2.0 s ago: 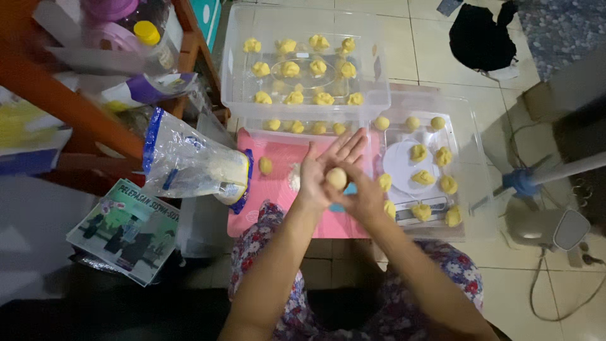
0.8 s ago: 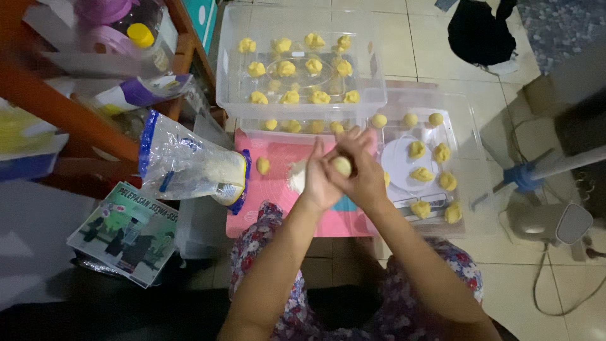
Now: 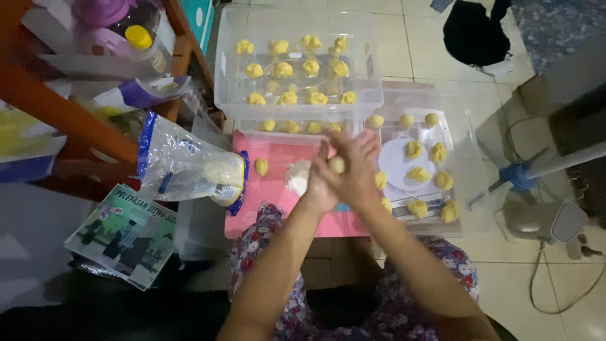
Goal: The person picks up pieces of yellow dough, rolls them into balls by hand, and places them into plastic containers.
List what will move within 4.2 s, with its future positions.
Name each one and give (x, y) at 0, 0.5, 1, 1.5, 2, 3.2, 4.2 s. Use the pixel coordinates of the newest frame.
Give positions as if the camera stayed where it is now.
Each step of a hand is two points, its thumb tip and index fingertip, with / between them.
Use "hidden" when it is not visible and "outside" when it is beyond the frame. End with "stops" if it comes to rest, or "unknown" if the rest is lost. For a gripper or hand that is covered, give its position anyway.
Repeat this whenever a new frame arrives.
yellow dough ball: (336, 165) (324, 183) (339, 166) (325, 178) (328, 170) (351, 150) (351, 150)
left hand: (323, 129)/(363, 132) (303, 135)/(345, 123) (319, 134)/(358, 128) (313, 134)/(353, 125) (296, 129)/(341, 113) (347, 145)/(354, 140) (349, 135)/(357, 131)
right hand: (309, 185)/(322, 153) (300, 193)/(312, 163) (323, 168)/(336, 138) (302, 191)/(312, 155) (325, 190)/(335, 152) (354, 153)/(359, 146) (357, 153)/(359, 147)

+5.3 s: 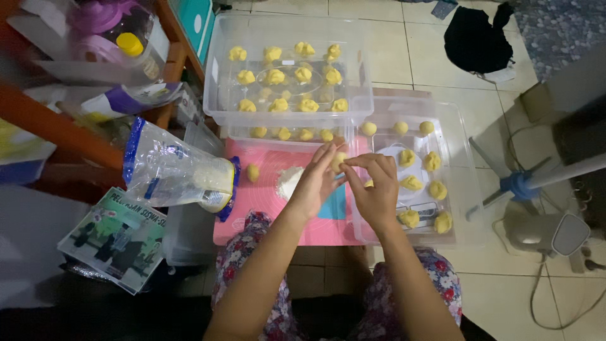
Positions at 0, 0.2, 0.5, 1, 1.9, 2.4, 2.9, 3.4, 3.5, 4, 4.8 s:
yellow dough ball: (339, 161) (334, 170) (335, 163) (341, 163) (341, 153) (334, 164) (305, 173) (303, 179) (306, 175) (364, 150) (368, 155)
left hand: (333, 145)/(341, 139) (338, 145)/(347, 156) (332, 145)/(343, 141) (337, 146)/(345, 144) (333, 148)/(338, 141) (300, 139)/(309, 133) (265, 114)/(289, 111) (270, 115)/(293, 113) (271, 116)/(291, 115) (273, 120)/(295, 117) (280, 119)/(301, 119)
right hand: (342, 166)/(346, 163) (339, 172)/(341, 170) (346, 164)/(351, 158) (342, 163)/(344, 164) (350, 157)/(359, 145) (335, 166)/(340, 153) (307, 177)/(304, 170) (305, 184)/(301, 177) (306, 179)/(307, 171) (368, 152)/(373, 145) (368, 162)/(370, 145)

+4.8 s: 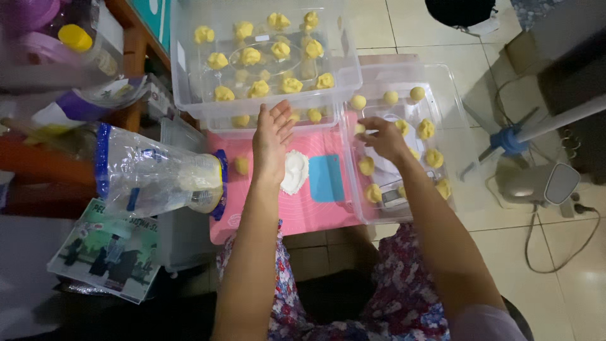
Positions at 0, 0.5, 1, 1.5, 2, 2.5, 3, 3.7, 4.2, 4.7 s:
yellow dough piece: (401, 127) (401, 127) (403, 126) (404, 126) (341, 124) hidden hidden (328, 156) (323, 161) (319, 166)
left hand: (261, 105)/(284, 101) (264, 104)/(287, 100) (268, 104)/(289, 101) (271, 104)/(293, 101) (306, 108)/(335, 90) (275, 119)/(314, 111) (279, 127)/(318, 125) (295, 132)/(331, 125) (280, 132)/(329, 118) (291, 133)/(327, 123)
right hand: (359, 137)/(359, 119) (365, 130)/(358, 120) (386, 114)/(383, 107) (399, 125)/(402, 120) (352, 127)/(343, 113) (285, 179)/(273, 170) (310, 148)/(310, 141) (309, 145)/(307, 134) (285, 187)/(283, 171) (304, 160)/(305, 143)

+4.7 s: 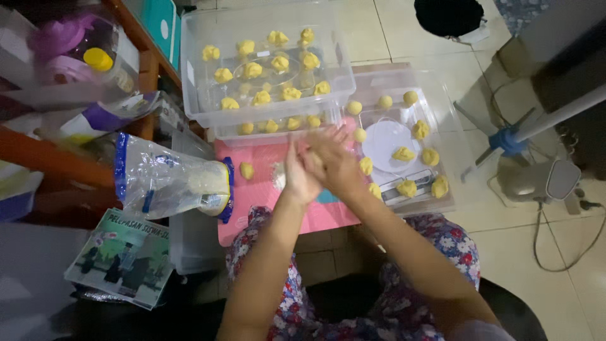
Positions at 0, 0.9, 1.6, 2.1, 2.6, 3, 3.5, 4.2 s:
yellow dough piece: (316, 161) (309, 176) (309, 173) (321, 156) (314, 161) (305, 171) (312, 162) (314, 158)
left hand: (290, 134)/(323, 123) (284, 131)/(326, 118) (285, 129)/(325, 117) (293, 125)/(329, 127) (291, 132)/(330, 121) (279, 143)/(323, 110) (281, 120)/(322, 117) (282, 114)/(320, 112)
right hand: (303, 158)/(304, 142) (294, 184)/(298, 162) (291, 183)/(297, 155) (308, 160)/(311, 137) (294, 157)/(294, 137) (288, 180)/(297, 153) (302, 170)/(308, 144) (303, 167)/(308, 142)

